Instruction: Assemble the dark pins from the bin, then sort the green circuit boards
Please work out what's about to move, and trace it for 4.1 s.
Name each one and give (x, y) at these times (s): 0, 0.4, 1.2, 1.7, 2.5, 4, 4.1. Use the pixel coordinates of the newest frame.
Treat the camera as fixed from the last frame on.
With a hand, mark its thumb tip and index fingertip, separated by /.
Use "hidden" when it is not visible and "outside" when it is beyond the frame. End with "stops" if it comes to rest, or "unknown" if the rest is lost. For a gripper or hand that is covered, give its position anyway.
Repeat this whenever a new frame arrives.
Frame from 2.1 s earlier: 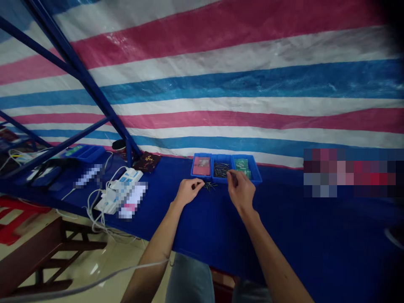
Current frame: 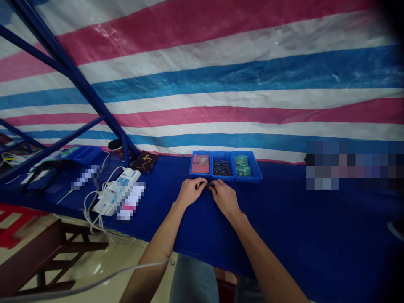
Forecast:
left hand: (206, 184)/(207, 182) (206, 185)/(208, 184) (206, 183)/(209, 182) (207, 184)/(210, 184) (213, 189)/(216, 185) (210, 184)/(212, 185) (211, 184)/(212, 185)

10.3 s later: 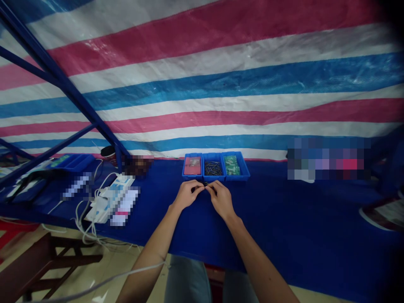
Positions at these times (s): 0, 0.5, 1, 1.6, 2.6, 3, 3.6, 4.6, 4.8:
right hand: (208, 186)/(207, 190) (208, 186)/(207, 190) (207, 187)/(205, 185) (209, 186)/(207, 188) (210, 183)/(211, 192) (208, 186)/(206, 186) (210, 185)/(208, 189) (218, 176)/(216, 179) (217, 169)/(216, 166)

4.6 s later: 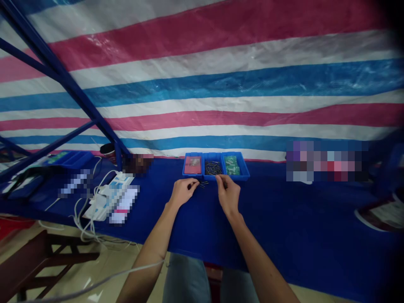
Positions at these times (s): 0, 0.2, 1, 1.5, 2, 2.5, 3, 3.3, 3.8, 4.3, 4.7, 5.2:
left hand: (197, 183)/(198, 184) (197, 185)/(198, 184) (198, 187)/(200, 187) (201, 187)/(203, 186) stops
right hand: (217, 175)/(215, 178) (216, 168)/(215, 165) (206, 188)/(204, 187) (206, 188)/(203, 188) (208, 187)/(203, 187) (208, 186)/(204, 186) stops

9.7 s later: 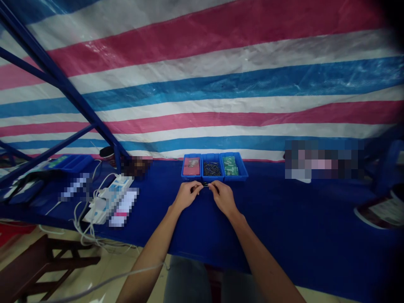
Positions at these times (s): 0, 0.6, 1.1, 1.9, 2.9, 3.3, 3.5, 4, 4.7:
left hand: (203, 187)/(203, 189) (195, 182)/(196, 182) (196, 187)/(198, 185) (200, 187)/(201, 186) (202, 189)/(204, 189) (203, 188)/(204, 188) (203, 188)/(205, 190) (202, 188)/(202, 193) (201, 186)/(198, 196)
right hand: (210, 184)/(210, 191) (222, 173)/(221, 173) (215, 179)/(213, 179) (208, 186)/(206, 188) (206, 189)/(202, 187) stops

